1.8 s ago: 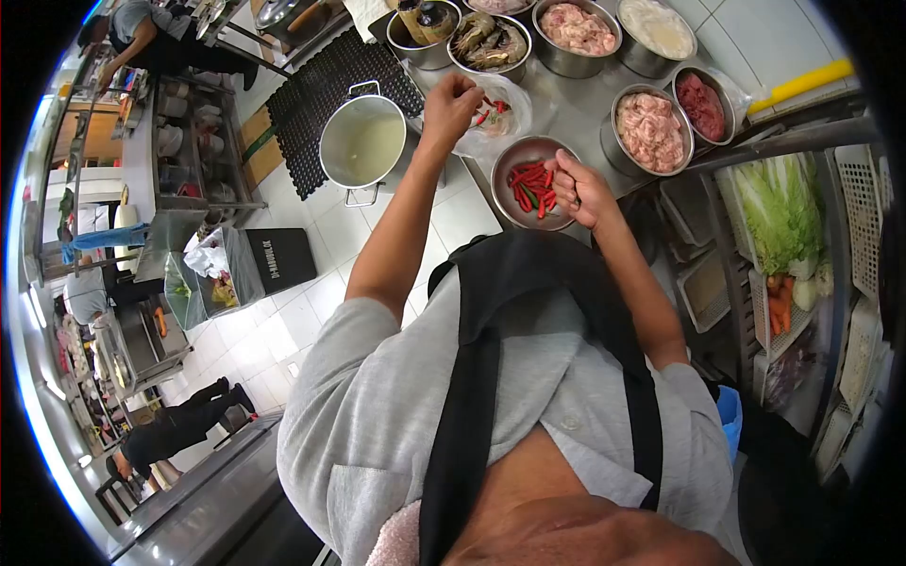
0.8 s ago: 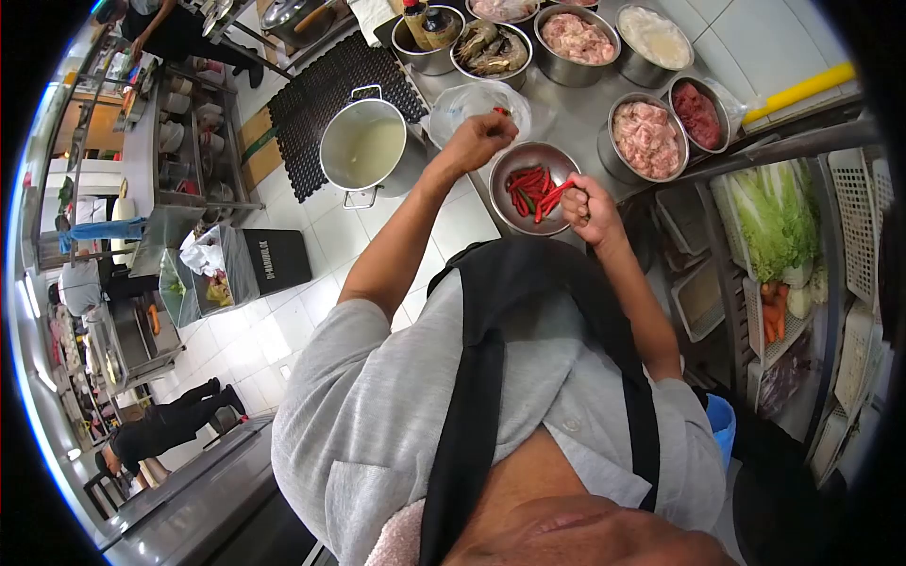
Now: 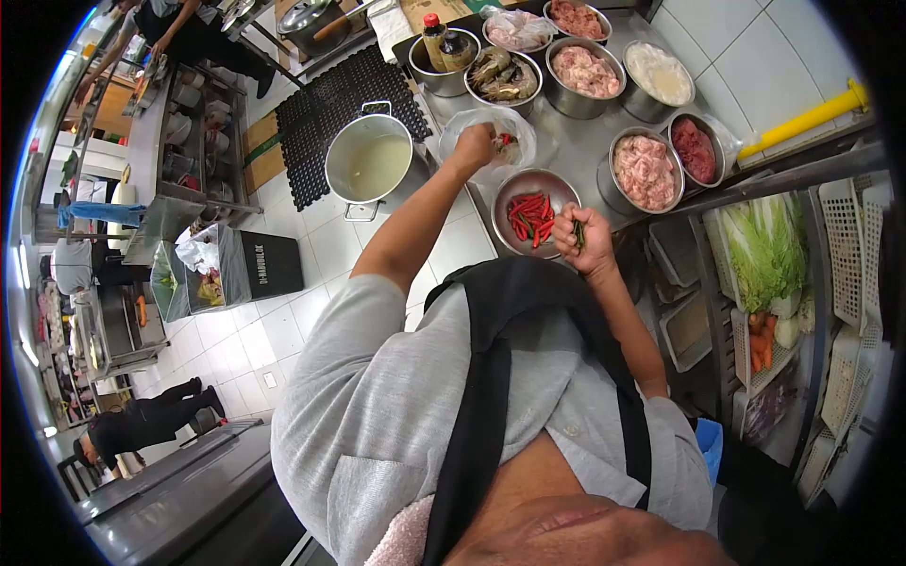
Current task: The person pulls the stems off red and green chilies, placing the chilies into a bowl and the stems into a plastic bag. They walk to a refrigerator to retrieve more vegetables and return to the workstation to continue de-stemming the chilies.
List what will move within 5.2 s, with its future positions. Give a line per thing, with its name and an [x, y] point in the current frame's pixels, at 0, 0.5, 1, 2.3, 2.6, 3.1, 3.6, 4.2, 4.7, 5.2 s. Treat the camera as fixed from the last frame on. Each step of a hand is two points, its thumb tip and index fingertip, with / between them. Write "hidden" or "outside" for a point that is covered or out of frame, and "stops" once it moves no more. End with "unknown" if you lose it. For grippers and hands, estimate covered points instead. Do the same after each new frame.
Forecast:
large clear plastic bag: [495, 137] [495, 137] [495, 137] [495, 137] [495, 137] [519, 128] [508, 137] [515, 151] [517, 142] [510, 140]
bunch of green chili stems: [578, 235] [576, 235] [562, 227] hidden [578, 210] hidden hidden hidden hidden hidden
few red chilies: hidden [506, 140] [500, 142] [525, 206] hidden hidden hidden hidden hidden hidden
left hand: [493, 139]/[493, 135] [496, 146]/[488, 141] [495, 147]/[499, 143] [516, 213]/[520, 207] [507, 174]/[516, 161] [534, 126]/[536, 112] [521, 160]/[524, 159] [517, 131]/[525, 123] [498, 157]/[496, 154] [522, 143]/[514, 143]
right hand: [577, 209]/[574, 216] [575, 213]/[569, 216] [552, 195]/[544, 206] [539, 203]/[533, 210] [577, 186]/[571, 184] [546, 119]/[554, 118] [519, 134]/[519, 133] [535, 139]/[533, 137] [539, 135]/[538, 132] [525, 131]/[527, 130]

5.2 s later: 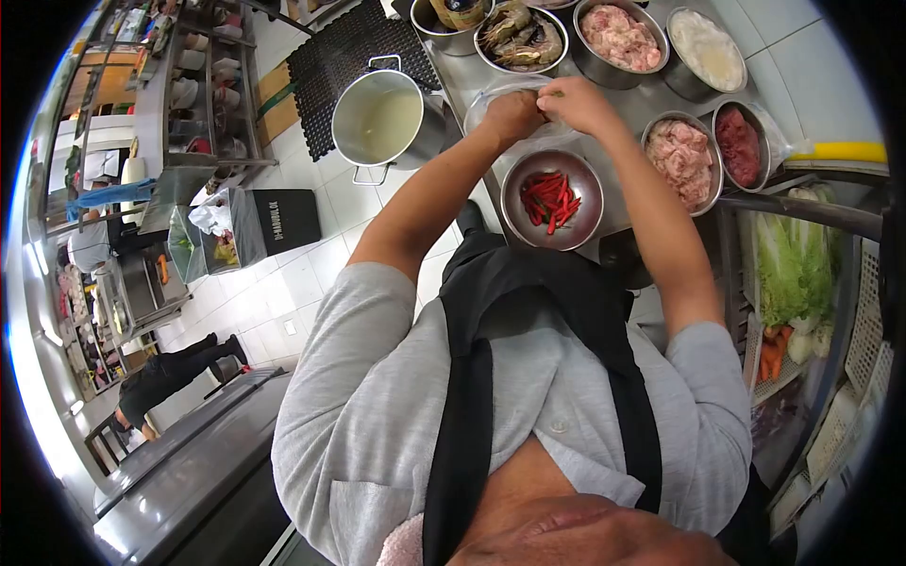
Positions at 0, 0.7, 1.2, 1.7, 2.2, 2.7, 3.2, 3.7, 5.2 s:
small bunch of chilies with stems: [536, 110] [536, 105] [532, 105] [516, 99] [528, 108] hidden hidden hidden hidden
left hand: [542, 115]/[532, 114] [519, 107]/[530, 101] [514, 110]/[525, 107] [504, 109]/[508, 96] [520, 113]/[527, 104] [532, 100]/[532, 87] [530, 95]/[540, 93] [537, 107]/[544, 100] [534, 120]/[527, 120]
right hand: [544, 108]/[547, 105] [593, 172]/[584, 171] [580, 106]/[565, 120] [541, 99]/[546, 94] [536, 105]/[535, 105] [551, 90]/[546, 89] [544, 127]/[539, 118] [561, 114]/[556, 110] [530, 117]/[531, 102]

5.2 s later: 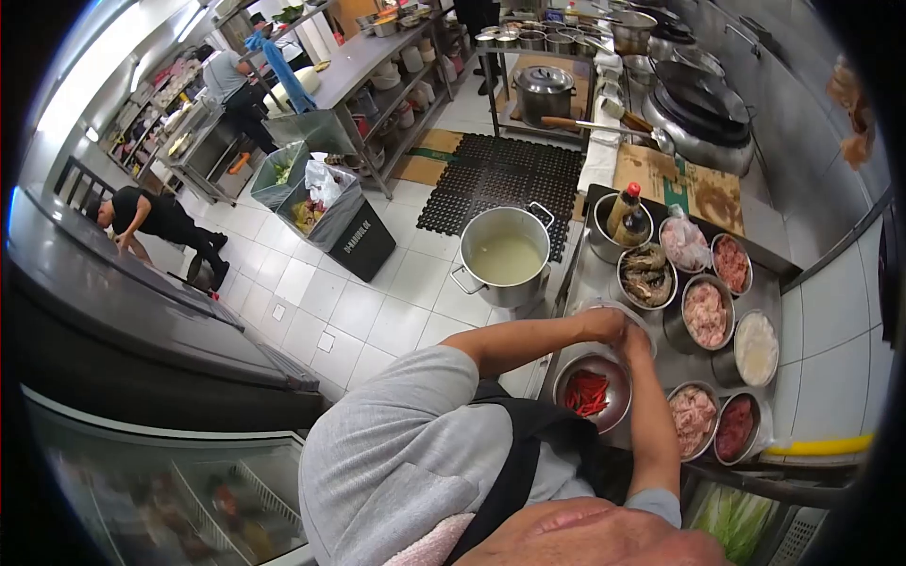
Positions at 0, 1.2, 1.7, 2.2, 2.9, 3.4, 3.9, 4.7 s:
large clear plastic bag: [612, 325] [632, 338] [625, 335] [635, 347] [642, 356] [642, 356] [642, 356] [624, 349]
small crumpled clear plastic bag: hidden hidden hidden [622, 316] [620, 314] [639, 317] [648, 313] [602, 311]
left hand: [616, 336]/[611, 332] [602, 348]/[608, 340] [601, 319]/[605, 315] [626, 308]/[622, 310] [615, 308]/[622, 311] [638, 325]/[649, 304] [645, 306]/[646, 301] [633, 299]/[633, 297]
right hand: [613, 333]/[620, 322] [655, 334]/[661, 325] [628, 334]/[629, 321] [626, 327]/[630, 324] [628, 335]/[624, 321] [649, 320]/[653, 313] [663, 307]/[664, 308] [636, 326]/[637, 319]

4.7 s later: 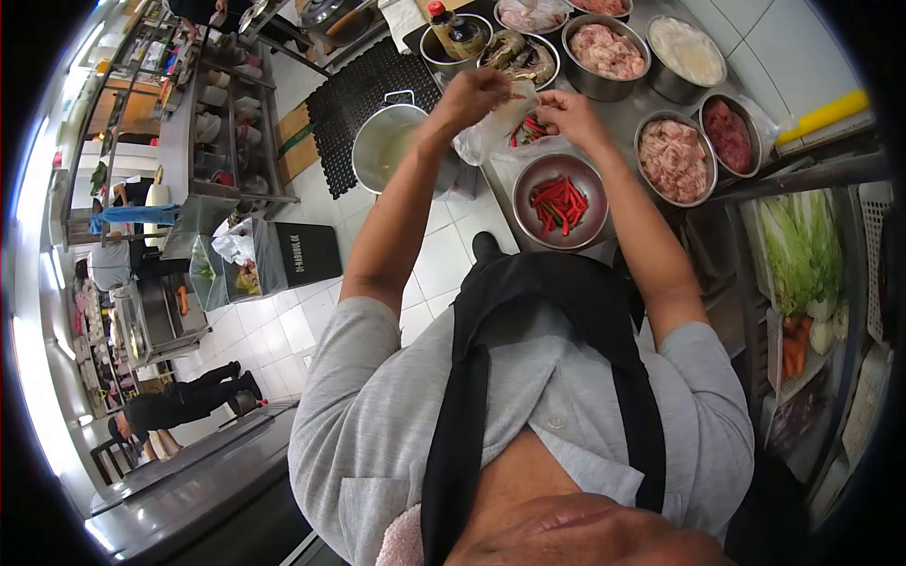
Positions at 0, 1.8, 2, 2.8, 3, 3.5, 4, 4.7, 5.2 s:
small crumpled clear plastic bag: [490, 125] [220, 269] [248, 272] hidden hidden hidden hidden hidden hidden
handful of red chilies: hidden hidden hidden hidden hidden [546, 125] [521, 119] [556, 185] [551, 214]
left hand: [508, 90]/[508, 88] [219, 283]/[221, 281] [264, 275]/[264, 278] [459, 124]/[473, 122] [534, 127]/[539, 121] [537, 133]/[544, 124] [524, 111]/[532, 116] [551, 180]/[560, 182] [551, 211]/[563, 202]
right hand: [538, 111]/[535, 104] [406, 102]/[423, 94] [382, 110]/[398, 99] [637, 227]/[640, 215] [648, 244]/[650, 235] [621, 248]/[623, 240] [581, 183]/[580, 176] [562, 196]/[561, 203] [573, 213]/[572, 215]

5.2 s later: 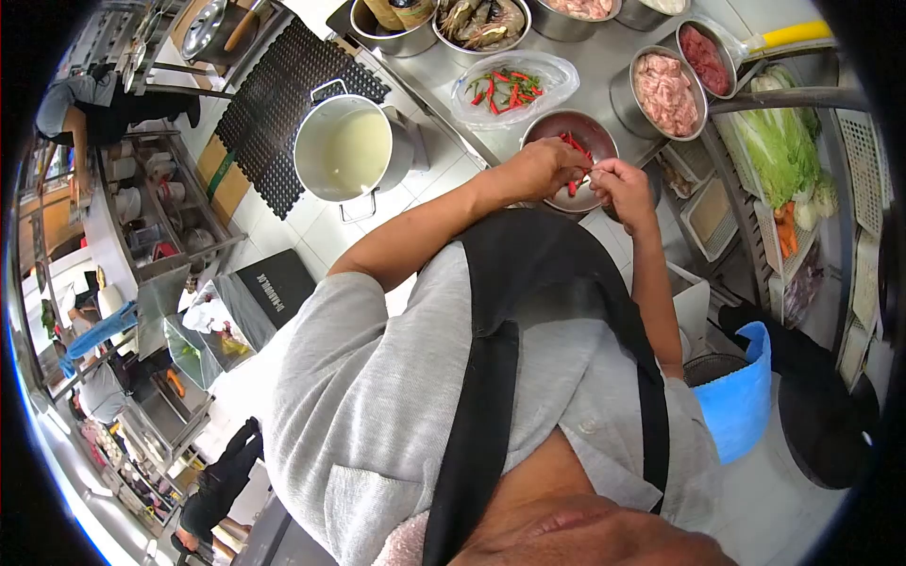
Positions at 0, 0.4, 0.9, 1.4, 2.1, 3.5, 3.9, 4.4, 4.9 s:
few red chilies: hidden hidden hidden hidden hidden hidden [513, 71] [512, 82] [551, 88]
left hand: [578, 179]/[587, 167] [587, 174]/[602, 163] [583, 170]/[593, 164] [581, 170]/[592, 163] [575, 162]/[583, 151] [507, 102]/[498, 93] [515, 85]/[507, 84] [510, 93]/[511, 88] [553, 103]/[560, 94]
right hand: [596, 174]/[593, 175] [609, 168]/[598, 169] [604, 166]/[597, 165] [600, 165]/[593, 166] [625, 161]/[618, 162] [590, 166]/[579, 170] [590, 164]/[579, 166] [589, 156]/[577, 161] [583, 132]/[571, 139]

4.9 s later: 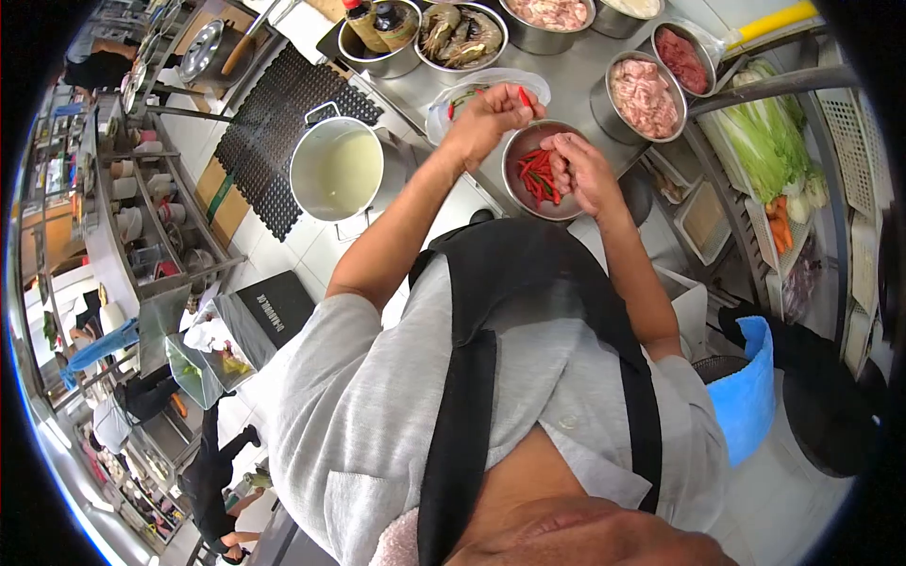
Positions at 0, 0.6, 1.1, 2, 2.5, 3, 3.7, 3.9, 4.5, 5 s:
few red chilies: [525, 99] [547, 157] hidden hidden hidden hidden hidden hidden hidden hidden
few red chilies: hidden hidden hidden hidden hidden [482, 94] [558, 151] [561, 156] [560, 149] [563, 168]
left hand: [528, 114]/[534, 104] [556, 167]/[558, 160] [500, 100]/[493, 93] [562, 176]/[566, 166] [488, 110]/[491, 101] [474, 102]/[477, 90] [552, 157]/[560, 156] [554, 158]/[562, 156] [557, 155]/[560, 148] [560, 168]/[564, 163]
right hand: [559, 140]/[549, 148] [583, 159]/[581, 167] [594, 177]/[589, 172] [578, 153]/[571, 163] [600, 173]/[593, 172] [581, 159]/[573, 174] [566, 155]/[565, 152] [566, 155]/[566, 154] [595, 157]/[584, 152] [576, 158]/[573, 164]

